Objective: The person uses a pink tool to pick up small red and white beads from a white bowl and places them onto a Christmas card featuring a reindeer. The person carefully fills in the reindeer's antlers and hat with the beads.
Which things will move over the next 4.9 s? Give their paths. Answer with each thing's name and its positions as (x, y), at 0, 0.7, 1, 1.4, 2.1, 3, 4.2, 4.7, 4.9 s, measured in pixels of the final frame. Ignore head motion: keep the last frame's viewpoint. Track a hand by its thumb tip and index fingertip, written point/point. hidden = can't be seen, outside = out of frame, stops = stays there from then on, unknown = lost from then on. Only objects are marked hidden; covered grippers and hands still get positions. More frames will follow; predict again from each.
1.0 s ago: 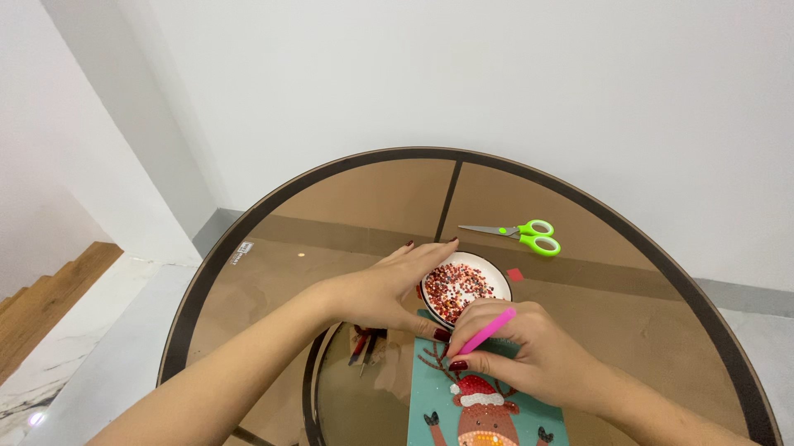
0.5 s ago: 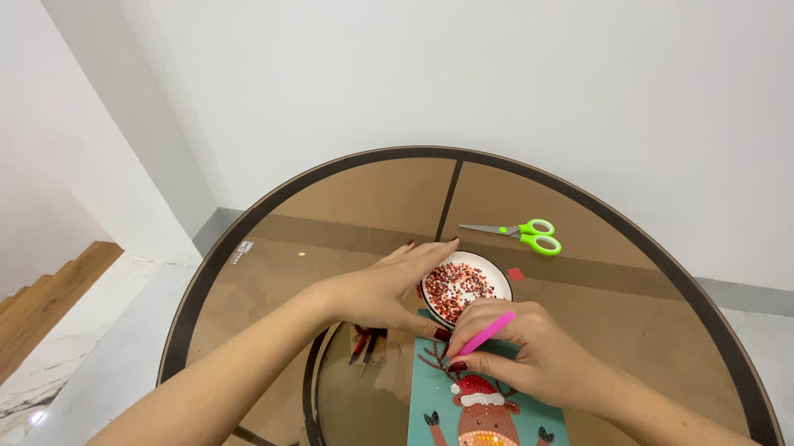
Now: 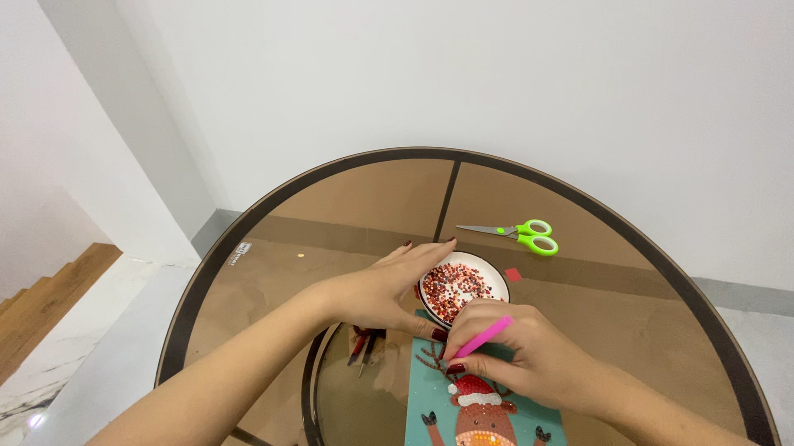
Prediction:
pink bead applicator pen: (480, 339) (525, 247) (521, 243) (521, 242) (509, 245) (517, 295) (502, 344) stops
right hand: (450, 360)/(447, 365) (497, 270)/(490, 265) (498, 261)/(492, 258) (501, 259)/(494, 256) (485, 258)/(481, 252) (482, 320)/(474, 327) (462, 365)/(457, 364) stops

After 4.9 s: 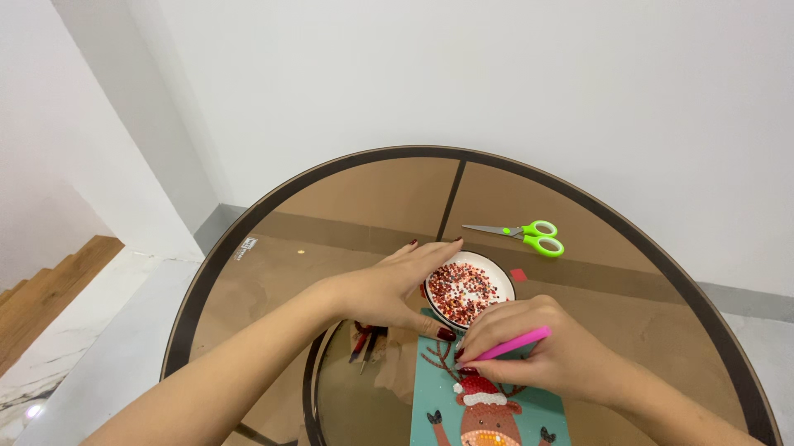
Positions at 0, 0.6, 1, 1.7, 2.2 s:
pink bead applicator pen: (506, 347) (505, 350) (544, 307) (497, 304) (488, 294)
right hand: (464, 368)/(460, 366) (464, 369)/(460, 370) (499, 318)/(485, 323) (479, 359)/(459, 287) (541, 271)/(536, 256)

